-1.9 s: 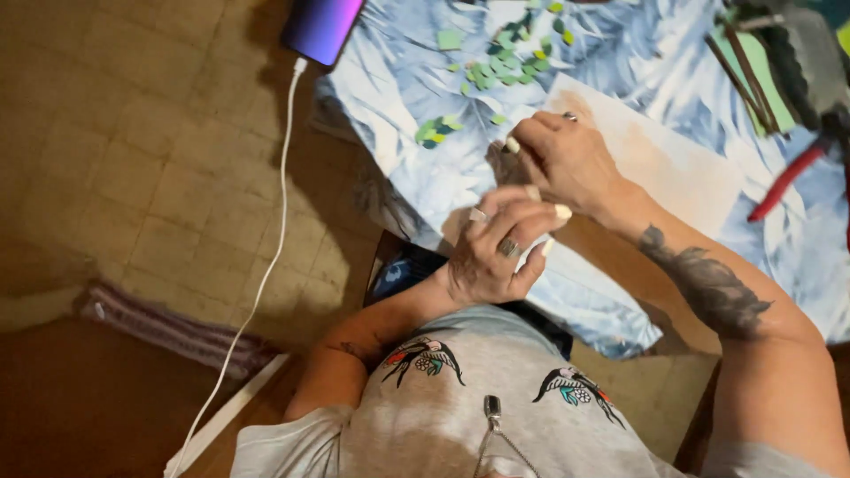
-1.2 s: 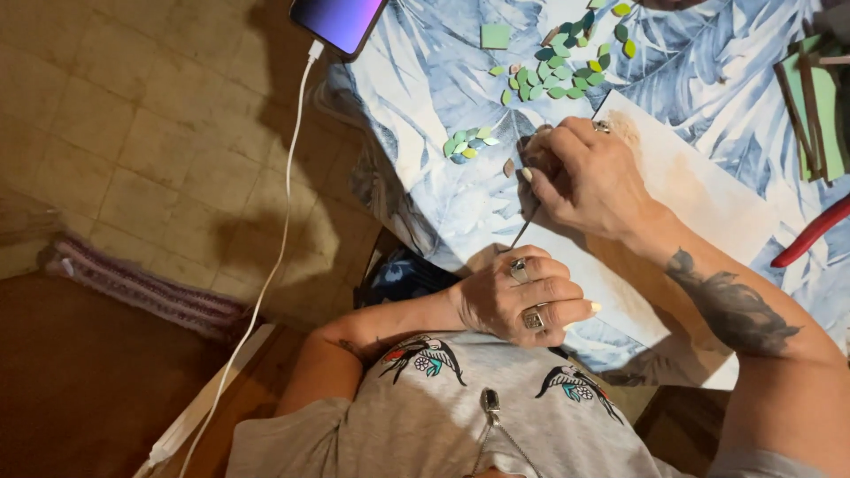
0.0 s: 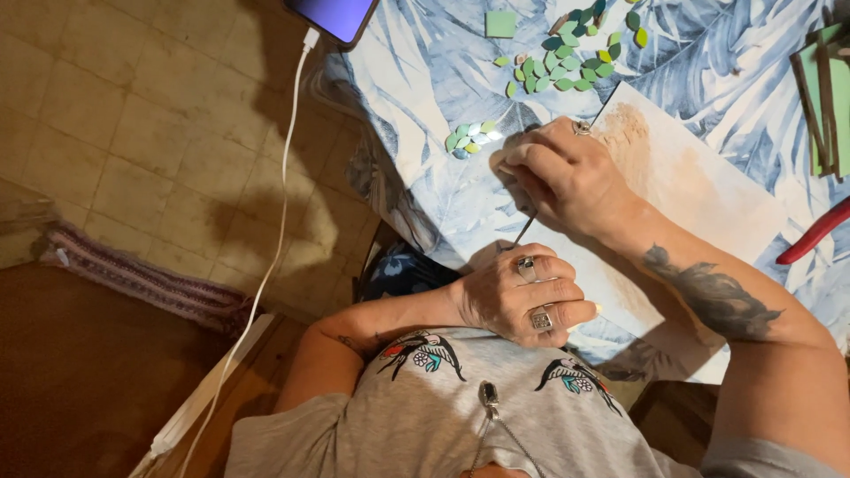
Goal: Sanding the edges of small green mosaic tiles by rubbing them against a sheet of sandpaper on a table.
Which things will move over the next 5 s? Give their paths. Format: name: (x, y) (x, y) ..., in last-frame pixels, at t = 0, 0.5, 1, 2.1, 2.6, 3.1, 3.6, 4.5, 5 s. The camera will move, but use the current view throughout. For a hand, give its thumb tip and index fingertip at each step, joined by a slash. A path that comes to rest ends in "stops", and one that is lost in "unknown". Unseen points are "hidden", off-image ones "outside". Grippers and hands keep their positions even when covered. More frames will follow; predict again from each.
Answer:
small green leaf-shaped mosaic tile: (505, 166) (510, 172) (516, 150) (502, 126) stops
left hand: (569, 310)/(590, 308) (572, 309)/(584, 309) (569, 309)/(579, 305) (569, 304)/(579, 300) (576, 293)/(582, 292) (595, 297)/(593, 289) (597, 297)/(601, 287) (588, 296)/(592, 288) (590, 300)/(593, 291)
right hand: (505, 164)/(505, 163) (531, 184)/(536, 157) (527, 163)/(532, 141) (509, 131)/(511, 114) (635, 51)/(635, 44) (699, 91)/(700, 97) (655, 90)/(649, 93) (583, 61)/(592, 47) (582, 72)/(588, 61)

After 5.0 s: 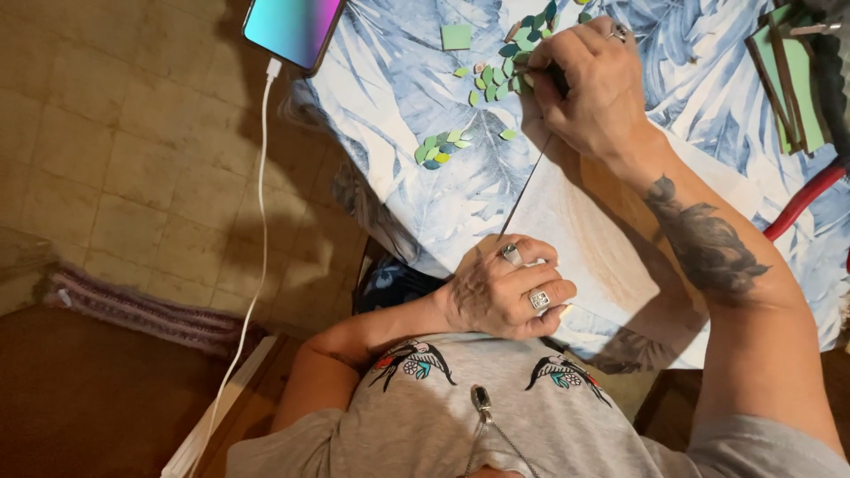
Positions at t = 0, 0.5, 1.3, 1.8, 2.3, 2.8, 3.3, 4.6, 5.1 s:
small mint-green leaf-shaped mosaic tile: (523, 70) (615, 207) (653, 334) (646, 338) hidden hidden hidden hidden hidden
left hand: (562, 298)/(564, 289) (588, 302)/(611, 293) (647, 339)/(667, 325) (641, 342)/(672, 331) (596, 360)/(618, 307) (594, 362)/(616, 311) (603, 378)/(615, 318) (594, 382)/(617, 322) (598, 383)/(609, 321)
right hand: (539, 75)/(541, 64) (611, 213)/(611, 195) (666, 298)/(659, 292) (644, 334)/(627, 341) (655, 312)/(666, 323) (641, 269)/(641, 277) (613, 169)/(623, 168) (656, 314)/(659, 313) (633, 279)/(637, 268)

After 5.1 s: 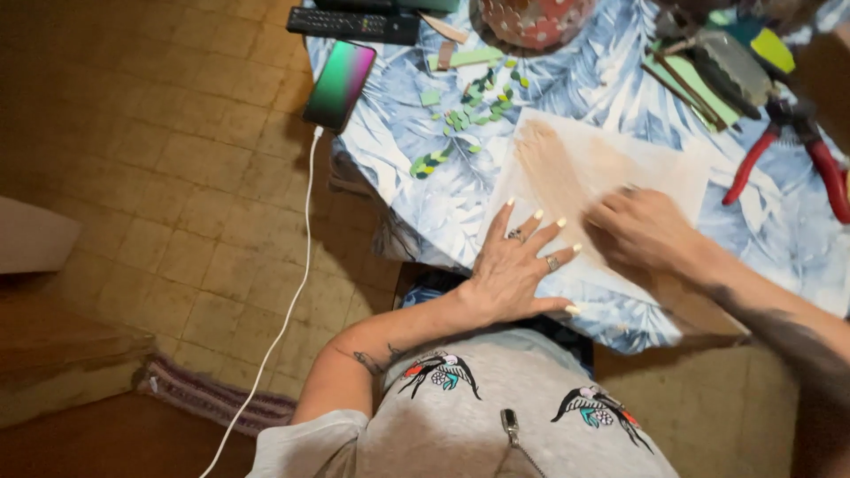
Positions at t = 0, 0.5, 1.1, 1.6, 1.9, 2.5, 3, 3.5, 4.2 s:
small mint-green leaf-shaped mosaic tile: hidden (612, 218) (593, 223) hidden hidden hidden hidden (603, 234) hidden
left hand: (574, 306)/(571, 253) (587, 247)/(595, 204) (578, 228)/(598, 213) (580, 281)/(579, 244) (579, 287)/(573, 245) (577, 293)/(571, 242) (574, 294)/(571, 240) (582, 239)/(603, 214) (588, 273)/(592, 242)
right hand: (599, 233)/(599, 223) (614, 215)/(611, 231) (593, 215)/(591, 236) (613, 254)/(622, 253) (541, 145)/(552, 142) (574, 201)/(575, 200) (658, 271)/(667, 266) (606, 235)/(608, 250) (625, 262)/(633, 263)

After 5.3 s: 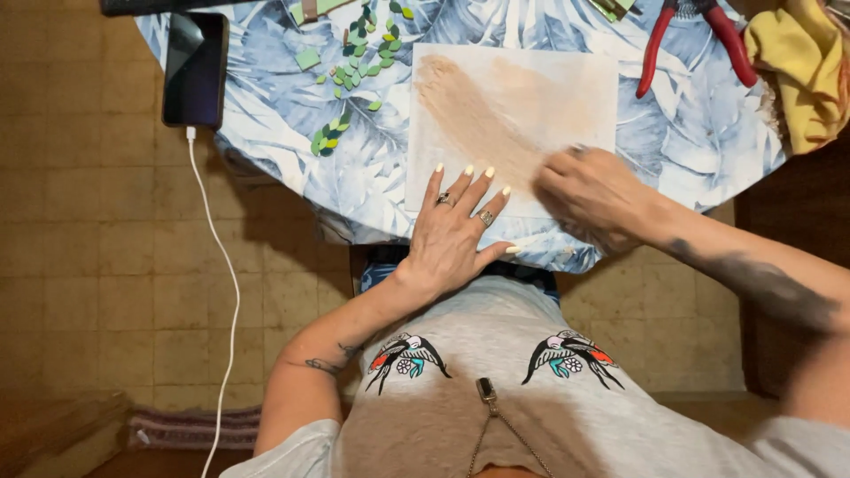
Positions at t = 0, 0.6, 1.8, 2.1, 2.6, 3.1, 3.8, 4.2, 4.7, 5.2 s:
small mint-green leaf-shaped mosaic tile: hidden hidden hidden hidden hidden (527, 184) (509, 184) hidden hidden hidden
left hand: (510, 245)/(506, 194) (516, 249)/(508, 193) (517, 259)/(507, 200) (518, 261)/(508, 200) (517, 263)/(505, 200) (505, 207)/(506, 183) (496, 195)/(510, 166) (504, 238)/(504, 198) (507, 250)/(498, 197) (509, 251)/(500, 198)
right hand: (542, 195)/(548, 184) (603, 203)/(598, 200) (438, 118)/(462, 122) (566, 210)/(568, 201) (488, 169)/(482, 159) (529, 189)/(531, 197) (514, 177)/(512, 195) (553, 201)/(558, 193) (517, 190)/(516, 180) (467, 161)/(466, 151)

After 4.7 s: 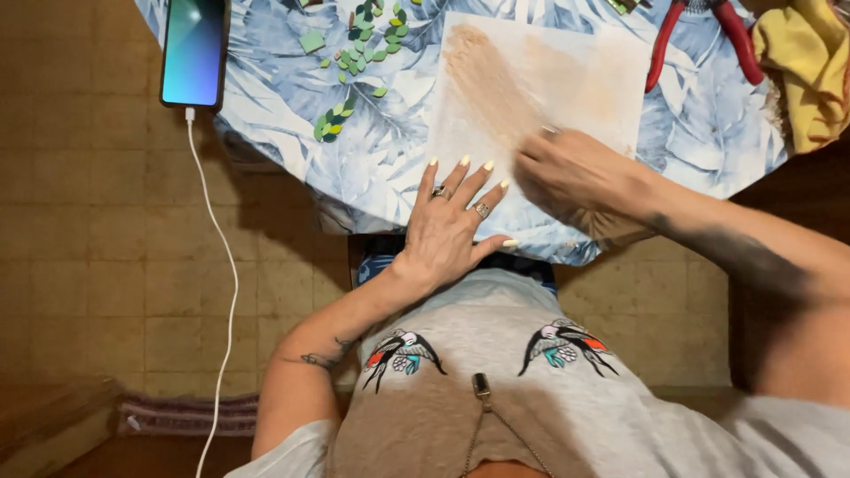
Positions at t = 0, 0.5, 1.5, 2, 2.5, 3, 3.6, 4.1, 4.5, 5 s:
left hand: (512, 242)/(504, 188) (514, 243)/(506, 189) (521, 181)/(530, 159) (527, 182)/(523, 167) (525, 187)/(519, 173) (517, 245)/(513, 196) (521, 254)/(512, 195) (519, 253)/(508, 195) (525, 249)/(515, 192) (522, 230)/(518, 181)
right hand: (523, 182)/(523, 172) (473, 151)/(472, 141) (541, 160)/(541, 181) (537, 157)/(539, 180) (527, 169)/(532, 181) (493, 154)/(500, 146) (539, 178)/(542, 168) (568, 195)/(570, 188) (465, 119)/(473, 115) (573, 153)/(573, 155)

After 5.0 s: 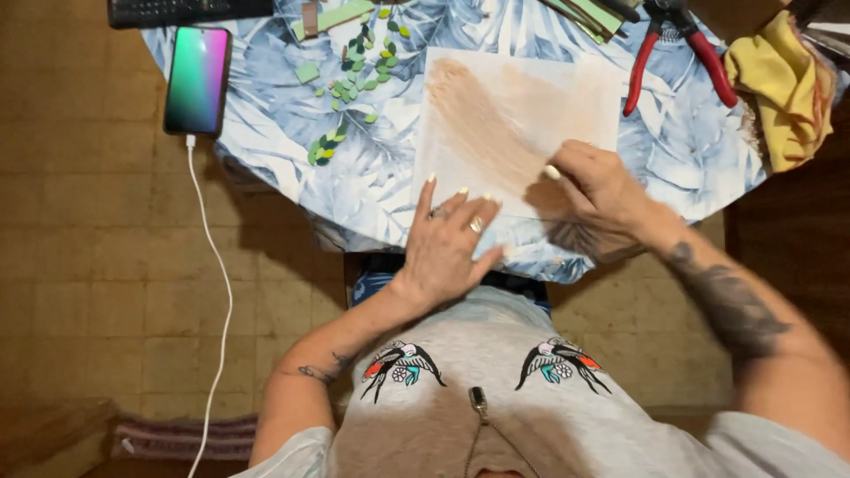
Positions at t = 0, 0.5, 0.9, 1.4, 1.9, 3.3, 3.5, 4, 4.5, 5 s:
left hand: (505, 250)/(499, 203) (499, 203)/(511, 176) (505, 211)/(507, 190) (499, 257)/(490, 212) (503, 264)/(492, 212) (509, 210)/(509, 186) (510, 214)/(510, 186) (499, 256)/(490, 210) (499, 260)/(489, 210) (500, 266)/(488, 211)
right hand: (553, 176)/(553, 177) (511, 182)/(515, 203) (515, 190)/(518, 201) (460, 175)/(463, 167) (547, 222)/(547, 212) (510, 189)/(515, 212) (508, 198)/(510, 217) (501, 196)/(503, 190) (534, 223)/(536, 216) (429, 136)/(437, 130)

